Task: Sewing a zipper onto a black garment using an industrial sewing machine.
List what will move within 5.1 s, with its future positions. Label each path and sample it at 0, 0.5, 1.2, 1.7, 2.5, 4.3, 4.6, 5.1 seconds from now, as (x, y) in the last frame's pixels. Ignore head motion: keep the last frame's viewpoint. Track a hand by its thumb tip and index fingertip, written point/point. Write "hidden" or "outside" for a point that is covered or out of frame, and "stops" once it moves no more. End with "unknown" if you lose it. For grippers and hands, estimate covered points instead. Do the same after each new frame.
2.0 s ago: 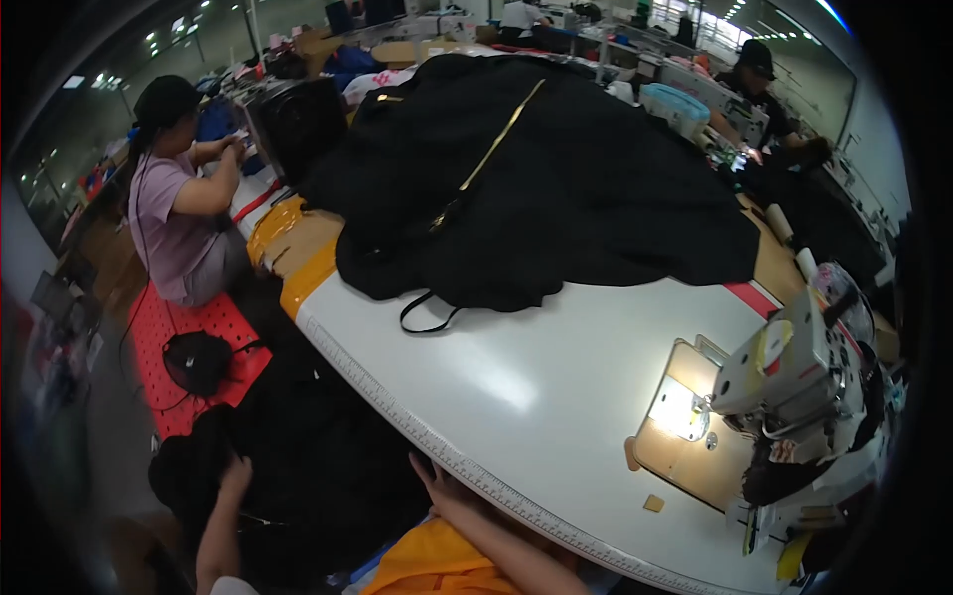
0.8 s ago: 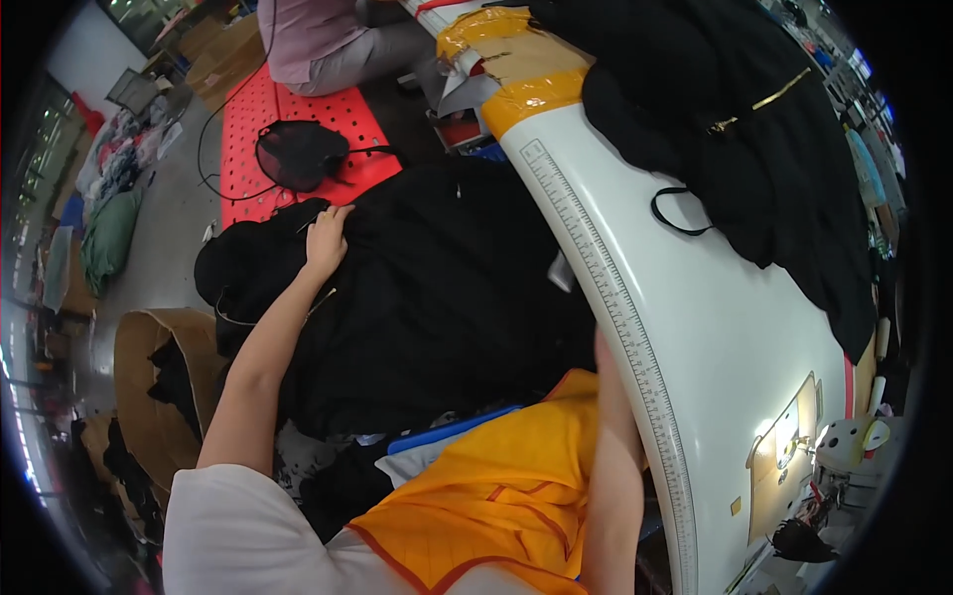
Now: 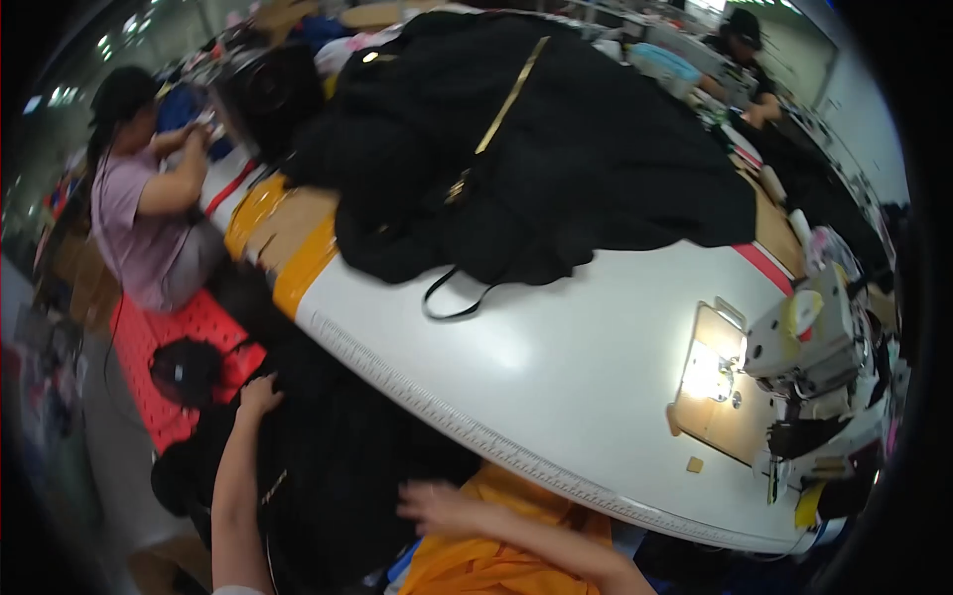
black garment with gold zipper: (328, 469) (389, 467) stops
black garment with gold zipper: (543, 89) (549, 78) (645, 277) (657, 293) (655, 289) (656, 299) (655, 298) (653, 306)
thread snips with blue and yellow handle: hidden hidden (782, 488) (741, 492) (619, 487) (680, 482) (671, 480) (671, 485)
left hand: (284, 391)/(275, 370) (494, 246)/(552, 220) (559, 408)/(577, 373) (572, 458)/(575, 450) (602, 457)/(602, 452) (628, 481)/(626, 464) (624, 475)/(620, 464) (634, 479)/(626, 466)
right hand: (421, 530)/(399, 507) (579, 477)/(558, 461) (634, 487)/(635, 454) (766, 480)/(774, 466) (598, 489)/(568, 491) (651, 495)/(663, 474) (643, 489)/(656, 474) (742, 483)/(735, 487)

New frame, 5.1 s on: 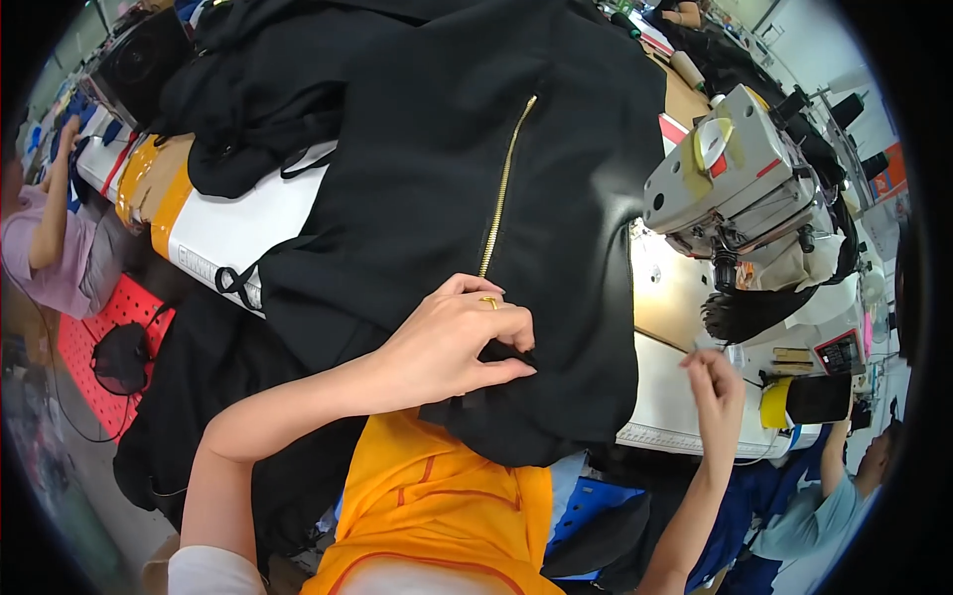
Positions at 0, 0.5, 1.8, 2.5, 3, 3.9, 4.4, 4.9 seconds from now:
black garment with gold zipper: (499, 156) (502, 155) (496, 153) (488, 166) (475, 172) (508, 141) (533, 100) (551, 94)
thread snips with blue and yellow handle: (568, 373) (573, 380) hidden (733, 375) stops
left hand: (525, 368)/(511, 354) (515, 369)/(507, 353) (519, 367)/(517, 348) (472, 283)/(499, 298) (404, 411)/(397, 386) (446, 367)/(461, 340) (468, 344)/(476, 272) (498, 304)/(492, 316)
right hand: (680, 369)/(674, 375) (548, 392)/(565, 375) (568, 433)/(571, 416) (518, 410)/(530, 341) (513, 423)/(484, 399) (485, 389)/(460, 366) (491, 354)/(497, 328) (537, 349)/(526, 347)

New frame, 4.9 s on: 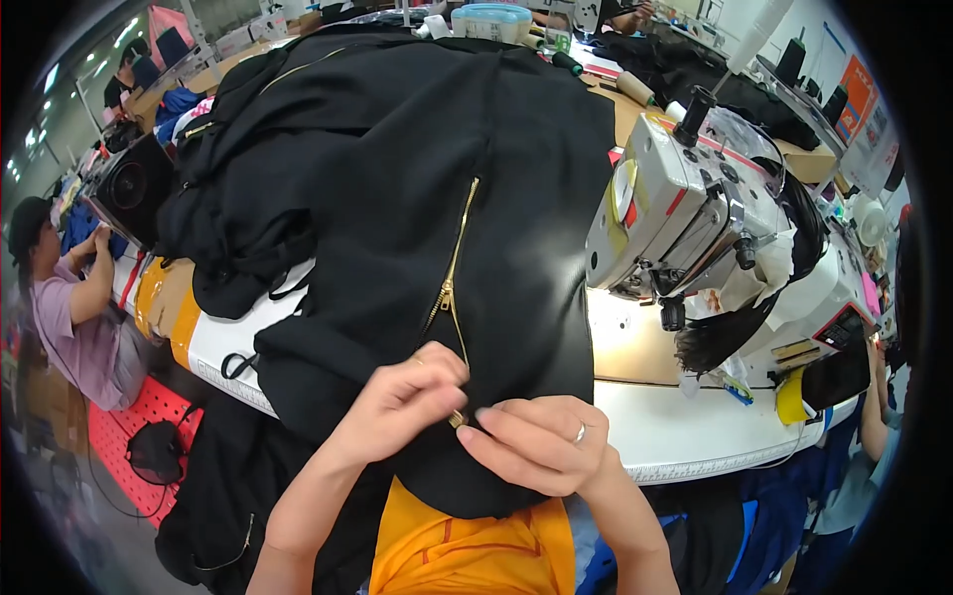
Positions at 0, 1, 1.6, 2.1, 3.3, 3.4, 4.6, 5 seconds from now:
black garment with gold zipper: (454, 201) (437, 173) (425, 194) (457, 167) (445, 180) (443, 180) (437, 172) (444, 165)
left hand: (451, 391)/(450, 401) (524, 445)/(520, 433) (524, 373)/(533, 348) (557, 314)/(564, 296) (525, 370)/(562, 331) (523, 372)/(561, 332) (537, 302)/(554, 291) (558, 299)/(548, 292)
right hand: (494, 423)/(473, 426) (487, 328)/(472, 297) (554, 399)/(544, 369) (589, 361)/(580, 339) (589, 354)/(586, 336) (587, 357)/(581, 338) (598, 328)/(595, 313) (597, 321)/(597, 310)

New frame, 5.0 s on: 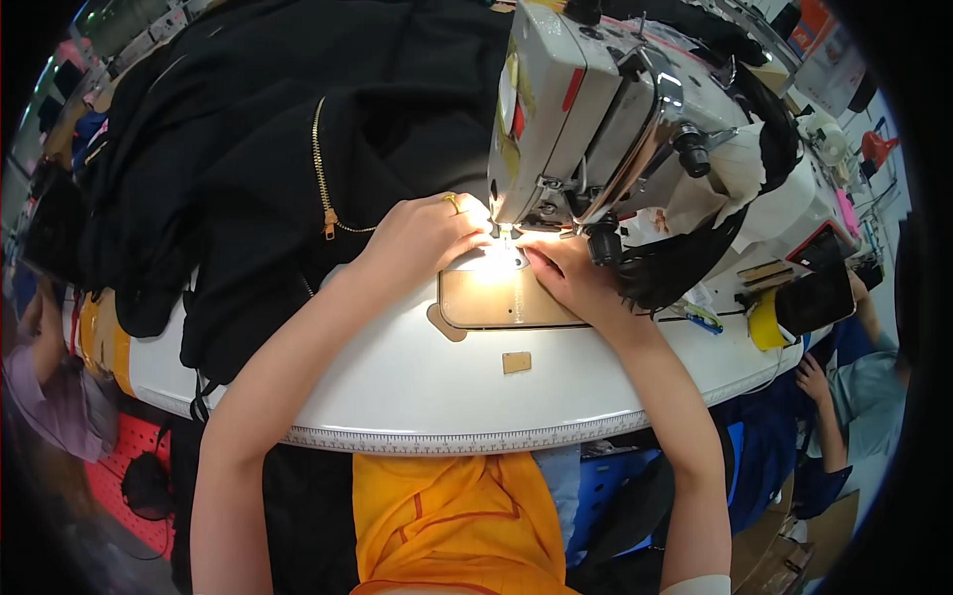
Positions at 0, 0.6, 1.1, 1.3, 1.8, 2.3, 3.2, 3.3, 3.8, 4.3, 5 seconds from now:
black garment with gold zipper: (328, 119) (323, 146) (319, 152) (319, 144) (341, 170) (359, 147) (391, 111) stops
left hand: (478, 241)/(465, 235) (404, 343)/(401, 323) (375, 357)/(379, 318) (293, 344)/(311, 323) (428, 341)/(464, 290) (434, 343)/(463, 288) (471, 255)/(488, 218) (473, 254)/(491, 214) (466, 247)/(489, 206) (487, 293)/(472, 259) (500, 272)/(497, 272)
right hand: (529, 258)/(527, 246) (449, 350)/(427, 321) (425, 322)/(421, 296) (423, 346)/(411, 269) (516, 396)/(486, 370) (522, 374)/(499, 347) (532, 309)/(504, 285) (531, 308)/(505, 284) (531, 302)/(501, 277) (532, 286)/(511, 267) (536, 282)/(522, 260)

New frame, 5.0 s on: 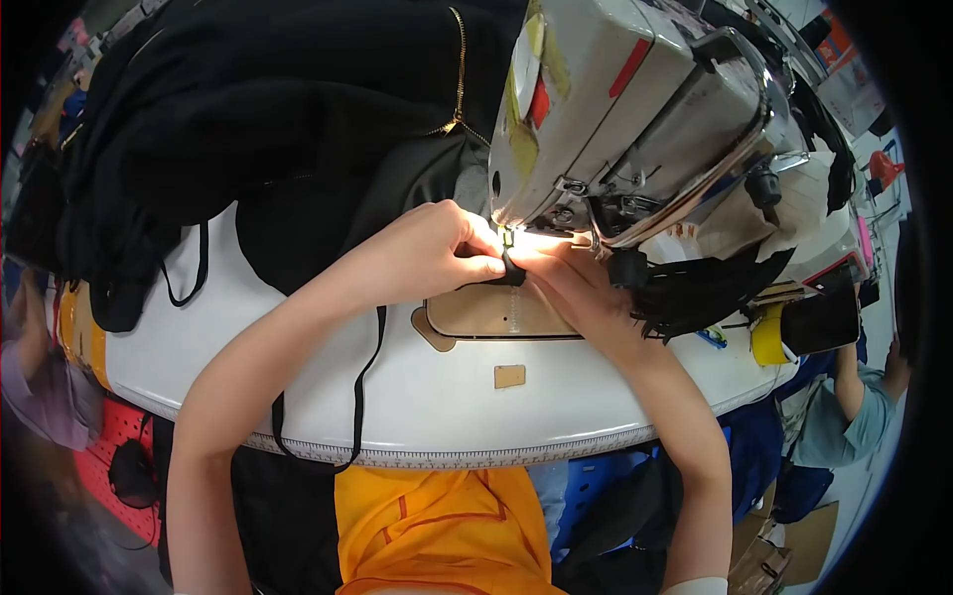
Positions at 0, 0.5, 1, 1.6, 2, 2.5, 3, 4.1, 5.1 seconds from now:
left hand: (497, 272)/(494, 270) (492, 272)/(482, 277) (503, 287)/(493, 266) (497, 273)/(487, 257) (478, 256)/(465, 243) (475, 254)/(465, 228) (493, 270)/(488, 229) (483, 268)/(483, 233) (487, 284)/(480, 269)
right hand: (535, 282)/(522, 259) (544, 270)/(534, 257) (542, 263)/(536, 253) (522, 273)/(524, 259) (495, 267)/(498, 243) (493, 255)/(500, 258) (533, 252)/(534, 252) (525, 279)/(522, 269) (524, 263)/(523, 256)

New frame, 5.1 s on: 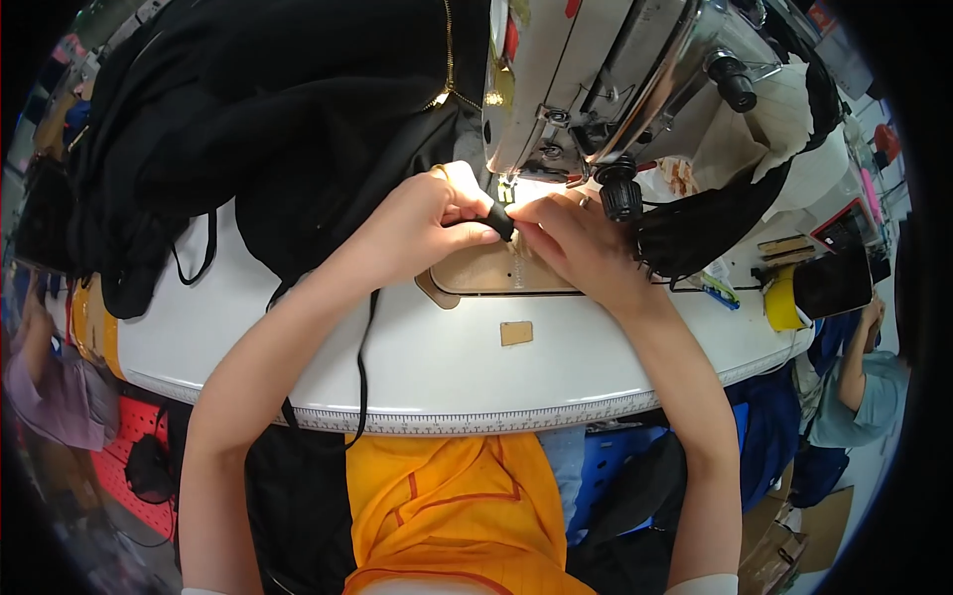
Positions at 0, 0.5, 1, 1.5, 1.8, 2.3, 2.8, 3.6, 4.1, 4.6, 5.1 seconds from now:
black garment with gold zipper: (372, 67) (378, 65) (377, 63) (376, 73) (374, 69) (377, 65) (375, 68) (376, 51) (377, 46) (378, 50) (377, 60)
thread snips with blue and yellow handle: (719, 292) (719, 292) (719, 292) (719, 292) (719, 292) (719, 292) (719, 292) (719, 292) (719, 292) (724, 319) (727, 347)
left hand: (492, 245)/(485, 232) (478, 220)/(485, 208) (480, 230)/(478, 216) (493, 232)/(482, 218) (489, 230)/(478, 214) (488, 196)/(467, 185) (486, 201)/(464, 182) (478, 259)/(484, 247) (480, 240)/(482, 229) (473, 211)/(475, 206) (450, 254)/(469, 239)
right hand: (528, 224)/(526, 215) (530, 225)/(527, 210) (531, 228)/(525, 212) (528, 242)/(515, 221) (515, 217)/(510, 206) (511, 216)/(505, 200) (504, 204)/(501, 202) (542, 270)/(513, 245) (544, 264)/(514, 232) (696, 325)/(691, 305) (724, 346)/(719, 317)

